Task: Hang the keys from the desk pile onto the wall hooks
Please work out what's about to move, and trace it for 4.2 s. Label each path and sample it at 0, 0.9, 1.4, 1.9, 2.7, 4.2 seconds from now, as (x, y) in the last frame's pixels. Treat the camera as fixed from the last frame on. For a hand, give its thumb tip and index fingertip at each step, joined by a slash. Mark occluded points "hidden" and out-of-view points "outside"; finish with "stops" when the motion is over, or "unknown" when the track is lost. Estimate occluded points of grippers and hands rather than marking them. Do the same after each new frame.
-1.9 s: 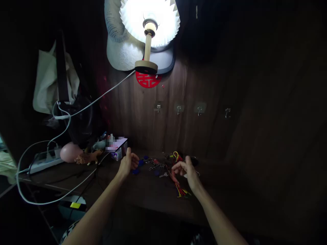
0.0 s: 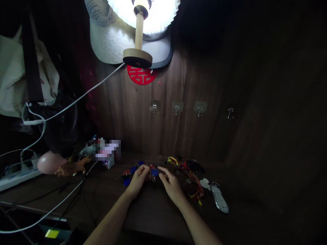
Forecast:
dark blue fob on a metal clasp: (154, 173) (162, 182) (155, 171) (153, 119) (157, 124) (153, 124)
left hand: (150, 167)/(149, 171) (162, 186)/(162, 180) (153, 161)/(152, 162) (153, 114)/(152, 113) (154, 129)/(151, 128) (150, 186)/(154, 180)
right hand: (160, 172)/(157, 167) (164, 174)/(162, 175) (162, 173)/(160, 173) (162, 172)/(160, 174) (162, 171)/(161, 175) (166, 172)/(162, 171)

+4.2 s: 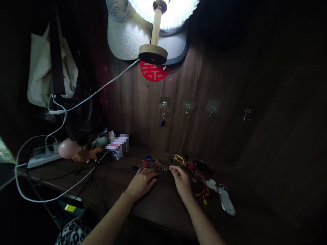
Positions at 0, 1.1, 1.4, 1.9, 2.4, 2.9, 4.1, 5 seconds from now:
key ring with one blue fob: (148, 158) (148, 158) (149, 156) (162, 169) (169, 175) (168, 176) (164, 118) (164, 120)
left hand: (156, 180)/(160, 175) (148, 159)/(146, 157) (147, 157)/(147, 158) (160, 164)/(160, 165) (166, 170)/(162, 169) (167, 171)/(165, 171) (163, 111)/(162, 113) (148, 144)/(148, 145)
right hand: (172, 168)/(169, 168) (175, 175)/(172, 172) (175, 174)/(172, 171) (172, 172)/(168, 168) (166, 175)/(163, 171) (170, 171)/(167, 174) stops

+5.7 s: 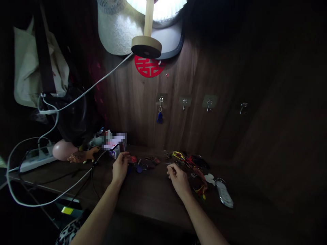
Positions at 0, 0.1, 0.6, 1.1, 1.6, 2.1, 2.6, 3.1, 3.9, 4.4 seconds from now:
key with a reddish fob: (133, 160) (133, 160) (134, 159) (140, 163) (148, 168) (156, 173) (150, 167) (145, 142) (155, 120) (157, 119)
left hand: (126, 158)/(129, 153) (126, 160)/(131, 156) (147, 170)/(149, 165) (148, 168)/(148, 169) (158, 172)/(159, 175) (161, 179)/(161, 172) (151, 161)/(151, 164) (147, 133)/(147, 136) (159, 106)/(159, 105) (158, 111)/(158, 110)
right hand: (169, 167)/(167, 171) (169, 167)/(167, 170) (169, 167)/(166, 170) (168, 167)/(166, 170) (162, 172)/(160, 170) (168, 168)/(166, 169) stops

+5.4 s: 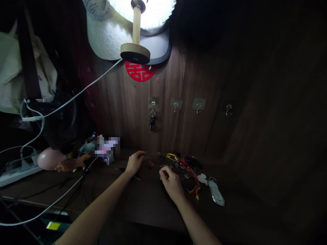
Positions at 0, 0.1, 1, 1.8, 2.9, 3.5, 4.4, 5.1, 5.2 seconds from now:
keychain with a pink-red square charm: (150, 164) (150, 164) (150, 164) (148, 164) (160, 164) (160, 172) (152, 120) (151, 136) (152, 133)
left hand: (142, 156)/(146, 154) (142, 160)/(146, 156) (142, 165)/(146, 161) (145, 162)/(145, 158) (152, 167)/(154, 167) (128, 170)/(131, 169) (124, 169)/(127, 171) stops
right hand: (161, 171)/(159, 175) (160, 171)/(159, 175) (159, 172)/(159, 176) (148, 169)/(147, 167) (173, 156)/(172, 155) (165, 158)/(166, 160) (152, 112)/(154, 114) (153, 135)/(156, 134) (154, 140)/(156, 140)

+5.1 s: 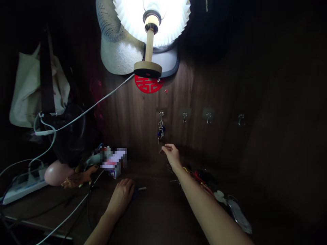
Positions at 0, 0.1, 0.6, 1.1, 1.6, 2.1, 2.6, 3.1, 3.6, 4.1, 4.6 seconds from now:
key bunch with two blue fobs: (136, 192) (136, 192) (136, 192) (137, 194) (167, 191) (167, 192) (160, 190) (155, 186) (160, 189) (165, 199) (166, 187)
left hand: (133, 185)/(135, 187) (133, 185)/(135, 187) (128, 185)/(133, 180) (133, 188)/(137, 187) (152, 183)/(158, 178) (163, 197)/(165, 190) (158, 188)/(159, 186) (154, 181)/(153, 182) (162, 190)/(161, 189) (158, 189)/(161, 186) (163, 178)/(164, 181)
right hand: (163, 146)/(165, 145) (164, 152)/(166, 152) (173, 186)/(171, 188) (180, 188)/(176, 189) (181, 188)/(177, 188) (188, 187)/(183, 179) (190, 186)/(187, 178) (181, 189)/(174, 183) (164, 196)/(163, 197) (169, 192)/(168, 194) (176, 188)/(172, 188)

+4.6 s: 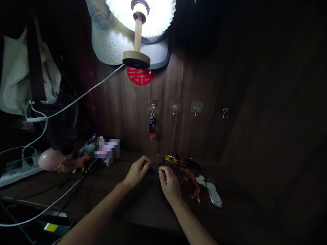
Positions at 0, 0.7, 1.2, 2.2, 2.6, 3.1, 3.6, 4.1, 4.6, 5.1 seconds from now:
key bunch with two blue fobs: (151, 169) (152, 122) stops
colorful tassel keychain with yellow loop: (188, 174) (188, 174) (188, 174) (188, 174) (188, 174) (182, 168) (185, 178) (177, 181) (162, 191) (161, 184)
bunch of silver keys: (167, 172) (167, 172) (167, 172) (167, 172) (167, 172) (167, 172) (167, 172) (161, 173) (155, 173) (149, 174)
left hand: (150, 163)/(150, 166) (152, 112)/(152, 114) (151, 113)/(151, 114) (145, 162)/(148, 161) (149, 173)/(153, 173) (149, 172)/(152, 174) (149, 172)/(152, 174) (148, 172)/(152, 173) (150, 173)/(154, 167) (142, 172)/(145, 168)
right hand: (161, 171)/(158, 171) (163, 171)/(159, 170) (164, 171)/(159, 170) (163, 172)/(158, 171) (162, 173)/(158, 172) (181, 166)/(177, 160) (181, 168)/(181, 160) (168, 171)/(167, 164) (154, 175)/(149, 169) (169, 161)/(165, 157)

